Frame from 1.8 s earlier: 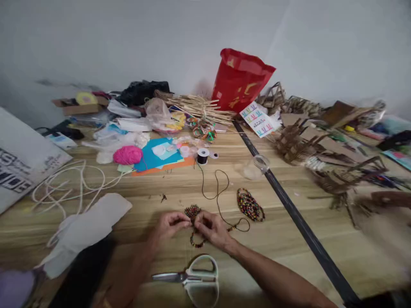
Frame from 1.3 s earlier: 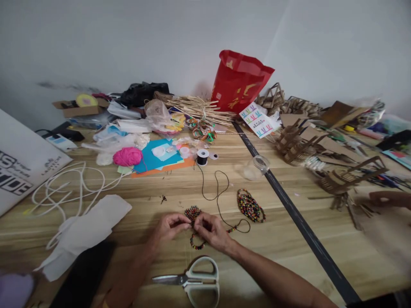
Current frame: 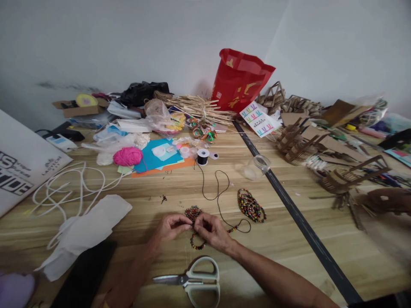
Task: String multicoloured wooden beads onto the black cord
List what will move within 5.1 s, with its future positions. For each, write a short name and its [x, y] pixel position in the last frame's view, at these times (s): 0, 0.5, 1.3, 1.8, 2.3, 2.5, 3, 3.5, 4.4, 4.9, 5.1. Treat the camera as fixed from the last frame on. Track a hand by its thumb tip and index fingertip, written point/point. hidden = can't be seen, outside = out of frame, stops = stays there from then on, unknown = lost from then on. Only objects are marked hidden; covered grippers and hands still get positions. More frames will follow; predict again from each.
black cord strung with multicoloured beads: [196, 247] [196, 248] [196, 248] [196, 248] [196, 248] [196, 248] [195, 248] [197, 248] [207, 241] stops
right hand: [194, 227]/[196, 231] [193, 227]/[197, 231] [194, 228]/[196, 231] [192, 230]/[195, 232] [192, 231]/[194, 229] [193, 230]/[196, 231] [193, 233]/[193, 229] [193, 228]/[195, 229] [234, 220]/[234, 221] [241, 225]/[241, 228] [236, 231]/[234, 232]

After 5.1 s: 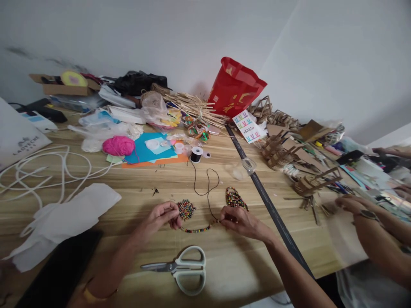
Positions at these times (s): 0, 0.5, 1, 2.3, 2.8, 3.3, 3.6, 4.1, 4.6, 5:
black cord strung with multicoloured beads: [197, 230] [191, 232] [189, 234] [178, 229] [177, 229] [191, 226] [189, 223] [197, 232] [196, 225] [188, 229]
left hand: [180, 211]/[177, 216] [179, 220]/[175, 223] [188, 229]/[187, 233] [207, 256]/[210, 253] [208, 260]/[207, 262] [194, 231]/[198, 225] [192, 226]/[191, 231] [186, 235]/[189, 239] [194, 234]/[199, 222] [195, 225]/[195, 230]
right hand: [224, 222]/[223, 223] [206, 228]/[204, 233] [188, 230]/[191, 236] [194, 231]/[199, 236] [196, 231]/[199, 233] [196, 224]/[195, 228] [195, 222]/[192, 224] [207, 222]/[208, 226] [202, 222]/[200, 225] [205, 218]/[203, 222]

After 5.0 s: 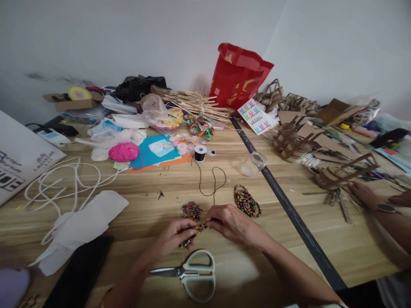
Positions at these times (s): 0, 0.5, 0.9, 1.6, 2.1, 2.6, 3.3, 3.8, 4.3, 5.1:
black cord strung with multicoloured beads: [192, 234] [188, 232] [186, 235] [185, 237] [186, 238] [184, 238] [185, 239] [187, 236] [185, 235] [183, 235]
left hand: [198, 230]/[200, 234] [184, 232]/[184, 229] [177, 235]/[176, 237] [184, 227]/[195, 231] [184, 226]/[196, 229] [179, 227]/[192, 232] [182, 230]/[193, 232] [185, 231]/[188, 232] [182, 230]/[187, 230] [177, 229]/[181, 230]
right hand: [209, 222]/[207, 227] [205, 225]/[203, 227] stops

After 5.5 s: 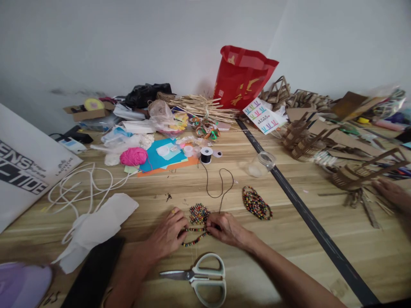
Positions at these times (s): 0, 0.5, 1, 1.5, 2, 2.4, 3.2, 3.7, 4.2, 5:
left hand: [183, 230]/[186, 233] [184, 230]/[187, 233] [180, 232]/[182, 235] [182, 229]/[184, 234] [180, 232]/[183, 233] [179, 228]/[178, 233] [180, 230]/[180, 235] [183, 233]/[184, 239] [182, 238]/[184, 244] [184, 242]/[187, 247]

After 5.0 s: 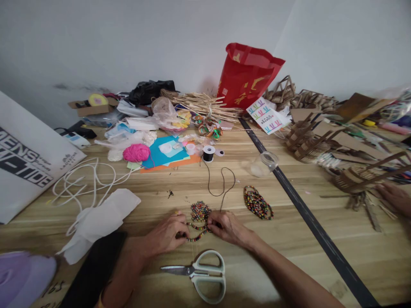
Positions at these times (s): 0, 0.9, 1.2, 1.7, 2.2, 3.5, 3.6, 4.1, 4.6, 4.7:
black cord strung with multicoloured beads: [194, 235] [196, 236] [197, 235] [199, 233] [201, 231] [204, 228] stops
left hand: [186, 238]/[188, 243] [190, 241]/[193, 244] [190, 240]/[193, 242] [194, 239]/[196, 241] [198, 239]/[198, 239] [198, 235]/[200, 240] [198, 236]/[200, 239] [199, 237]/[204, 238] [200, 236]/[208, 234] [201, 235]/[209, 234]

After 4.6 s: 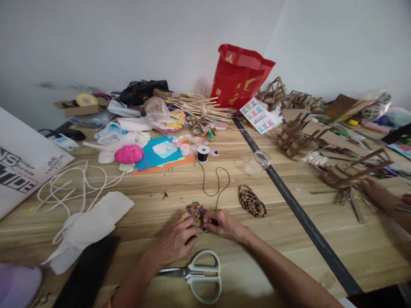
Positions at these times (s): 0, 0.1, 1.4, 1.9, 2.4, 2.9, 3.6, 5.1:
black cord strung with multicoloured beads: [201, 228] [201, 228] [189, 234] [191, 234] [201, 238] [199, 231] [196, 241] [203, 231]
left hand: [196, 236]/[203, 235] [196, 236]/[204, 235] [187, 215]/[186, 221] [193, 222]/[191, 219] [202, 228]/[208, 233] [205, 232]/[207, 239] [202, 225]/[199, 228] [199, 227]/[204, 231]
right hand: [206, 226]/[205, 228] [206, 225]/[205, 228] [213, 218]/[212, 220] [216, 219]/[213, 217] [215, 223]/[216, 223] [207, 226]/[207, 227] [213, 216]/[216, 218] [212, 237]/[207, 236]

